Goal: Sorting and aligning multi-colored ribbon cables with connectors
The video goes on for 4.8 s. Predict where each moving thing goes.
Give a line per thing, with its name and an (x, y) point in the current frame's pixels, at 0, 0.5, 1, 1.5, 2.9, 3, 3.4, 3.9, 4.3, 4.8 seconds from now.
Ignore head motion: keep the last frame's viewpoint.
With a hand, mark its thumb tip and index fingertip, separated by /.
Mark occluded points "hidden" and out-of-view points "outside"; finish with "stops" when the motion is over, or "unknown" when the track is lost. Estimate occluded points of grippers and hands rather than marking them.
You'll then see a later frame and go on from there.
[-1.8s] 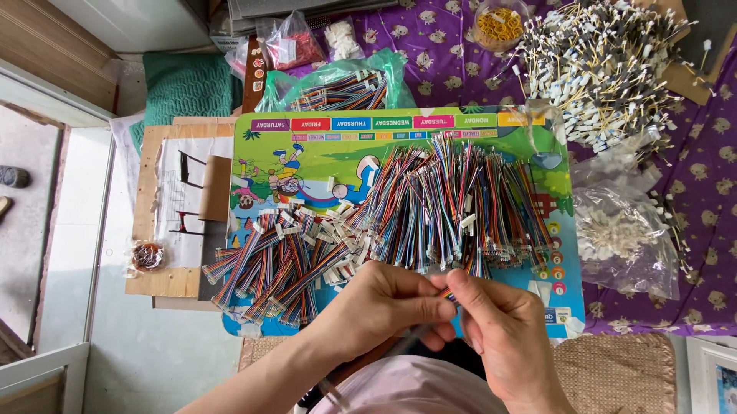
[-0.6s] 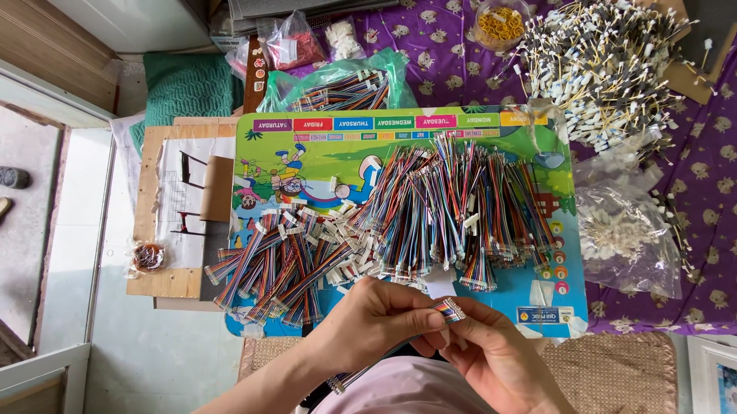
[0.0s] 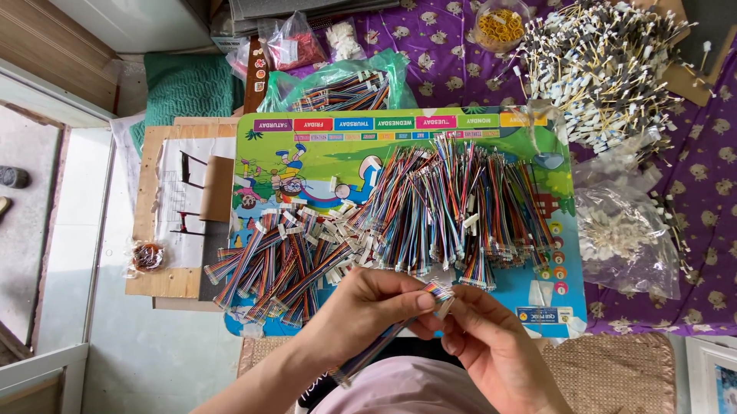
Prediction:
multi-colored ribbon cable: (387, 334) (386, 354) (376, 349) (371, 347) (364, 346) stops
small white connector housing: hidden (441, 314) (457, 336) (451, 336) (443, 337) (442, 334) (442, 338) (446, 339) (446, 338) (443, 344)
left hand: (432, 302)/(440, 311) (443, 335)/(443, 349) (440, 344)/(437, 358) (433, 347)/(426, 359) (425, 352)/(416, 361) stops
right hand: (458, 310)/(452, 294) (449, 336)/(437, 294) (467, 335)/(449, 323) (458, 340)/(445, 328) (451, 337)/(440, 326) (450, 337)/(439, 325) (451, 343)/(440, 329) (453, 340)/(440, 326) (454, 338)/(443, 327) (453, 346)/(438, 332)

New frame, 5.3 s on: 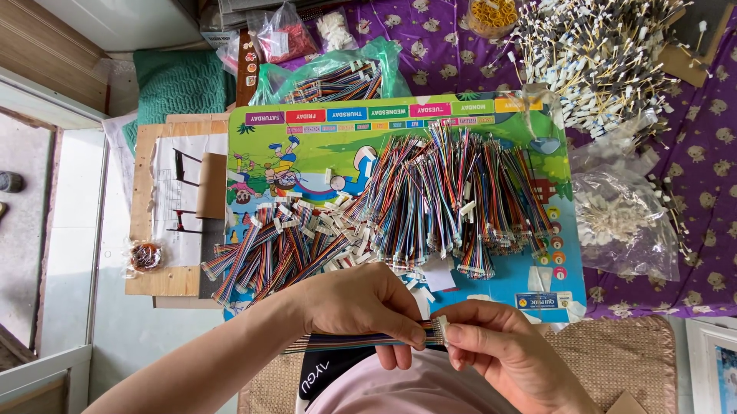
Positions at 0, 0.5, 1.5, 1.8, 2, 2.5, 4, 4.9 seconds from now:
multi-colored ribbon cable: (363, 339) (379, 348) (394, 348) (387, 348) (381, 345) (380, 335) (357, 312) (311, 257)
small white connector housing: (442, 330) hidden hidden (464, 325) (461, 326) (459, 322) (427, 303) hidden
left hand: (424, 343)/(415, 354) (443, 321)/(440, 331) (451, 321)/(453, 333) (450, 339)/(449, 348) (447, 340)/(445, 349) (447, 330)/(443, 342) (415, 301)/(403, 329) (339, 236)/(341, 218)
right hand: (451, 333)/(440, 320) (456, 305)/(444, 319) (457, 332)/(446, 322) (472, 328)/(455, 316) (471, 329)/(455, 317) (468, 325)/(458, 324) (427, 310)/(424, 308) (489, 245)/(506, 250)

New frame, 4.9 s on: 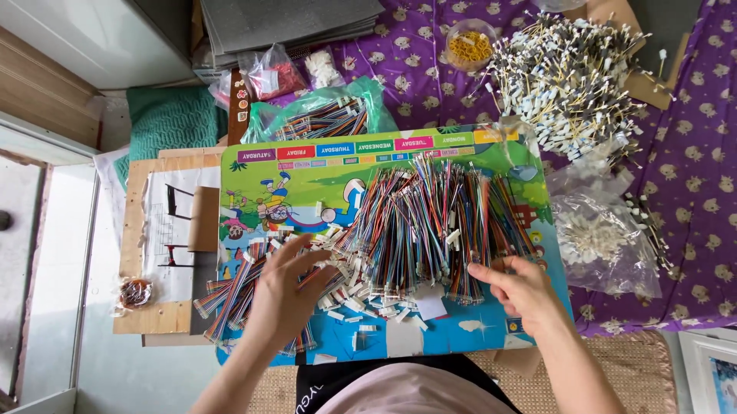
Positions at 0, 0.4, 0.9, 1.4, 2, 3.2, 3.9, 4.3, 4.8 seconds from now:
multi-colored ribbon cable: hidden (438, 264) (431, 286) (419, 339) (415, 354) (392, 329) (386, 368) stops
left hand: (328, 268)/(330, 249) (446, 297)/(413, 322) (448, 306)/(453, 316) (453, 301)/(454, 312) (452, 321)/(452, 328) (425, 291)/(435, 306) (442, 358)/(436, 374) (441, 338)/(437, 360) (441, 335)/(434, 356)
right hand: (474, 269)/(491, 274) (435, 329)/(454, 315) (439, 331)/(446, 361) (475, 290)/(491, 350) (457, 283)/(487, 337) (469, 314)/(455, 259) (450, 328)/(434, 302) (454, 334)/(435, 308) (452, 336)/(443, 334)

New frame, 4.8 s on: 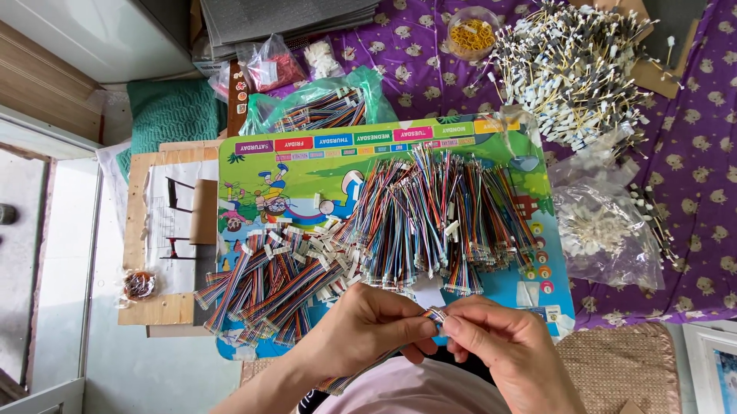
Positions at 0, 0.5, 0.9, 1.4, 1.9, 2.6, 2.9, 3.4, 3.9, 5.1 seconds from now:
multi-colored ribbon cable: (380, 356) (379, 358) (370, 359) (369, 361) (366, 359) (367, 353) (364, 354) (359, 355) (361, 344) (368, 350)
small white connector housing: hidden hidden (451, 342) (450, 344) (450, 342) (447, 344) (442, 340) (436, 342) (430, 335) (431, 345)
left hand: (435, 326)/(428, 347) (429, 346)/(435, 356) (432, 357)/(428, 372) (432, 362)/(427, 377) (431, 361)/(427, 375) (433, 359)/(420, 372) (431, 358)/(418, 369) (429, 353)/(420, 372) (411, 342)/(393, 364) (406, 331)/(399, 342)
right hand: (447, 328)/(438, 326) (442, 344)/(427, 338) (457, 347)/(442, 337) (459, 346)/(444, 334) (457, 342)/(442, 333) (453, 343)/(440, 336) (446, 342)/(438, 337) (436, 345)/(432, 344) (428, 339)/(430, 334) (427, 347)/(428, 344)

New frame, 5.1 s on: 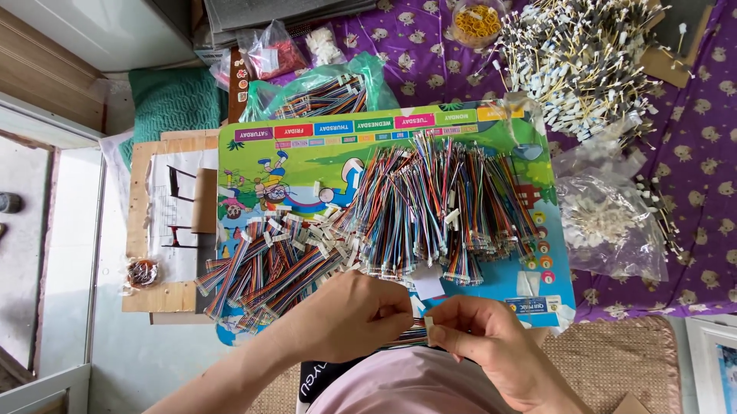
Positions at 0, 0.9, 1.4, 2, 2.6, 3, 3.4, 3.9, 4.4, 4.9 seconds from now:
multi-colored ribbon cable: (366, 334) (290, 285) hidden hidden hidden hidden hidden hidden hidden hidden
bunch of ribbon cables with white connectors: (268, 271) (268, 271) (263, 268) (278, 260) (273, 243) (276, 238) (267, 161) (268, 173) stops
pile of white connectors: (335, 246) (335, 246) (335, 246) (335, 246) (335, 246) (335, 246) (335, 246) (335, 246) (329, 261) (330, 270)
left hand: (405, 316)/(398, 327) (295, 274)/(291, 281) (307, 296)/(243, 237) (291, 278)/(281, 268) (287, 253)/(268, 254) (289, 249)/(279, 242) (275, 179)/(255, 165) (336, 198)/(339, 185) (308, 276)/(293, 228) (340, 300)/(300, 240)
right hand: (426, 332)/(427, 329) (392, 320)/(381, 318) (356, 315)/(352, 311) (347, 309)/(346, 303) (294, 328)/(291, 344) unknown

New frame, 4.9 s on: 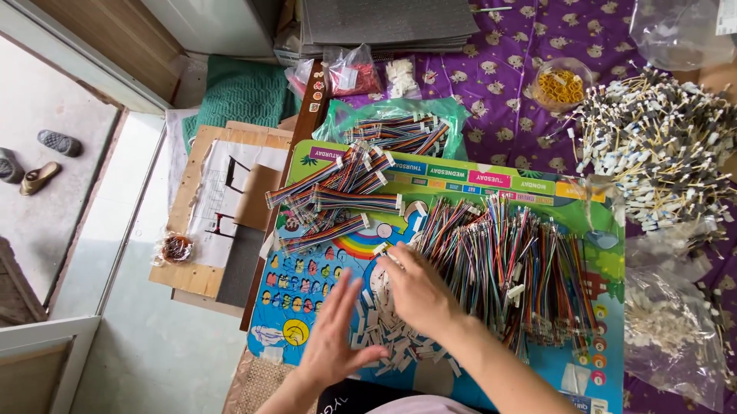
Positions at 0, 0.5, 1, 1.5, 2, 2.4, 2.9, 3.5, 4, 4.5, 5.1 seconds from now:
multi-colored ribbon cable: hidden hidden hidden hidden hidden hidden (540, 309) (508, 331) (493, 395) (485, 404) (465, 405)
pile of white connectors: (389, 322) (379, 327) (382, 342) (448, 351) stops
handful of white connectors: hidden hidden hidden (476, 350) hidden hidden hidden hidden hidden hidden outside
left hand: (389, 353)/(361, 279) (368, 348)/(344, 303) (367, 342)/(352, 299) (377, 303)/(387, 290) (438, 353)/(441, 350) (495, 401)/(498, 398) (549, 351)/(557, 361) (539, 355)/(536, 369) (563, 374)/(542, 388) (531, 395)/(531, 398) (517, 392)/(513, 398)
right hand: (396, 276)/(375, 262) (351, 318)/(364, 279) (351, 297)/(357, 291) (470, 310)/(462, 325) (553, 332)/(538, 331) (539, 316)/(553, 315) (538, 367)/(530, 375) (500, 380)/outside (568, 351)/(526, 337) (532, 348)/(545, 389) (526, 349)/(536, 393)

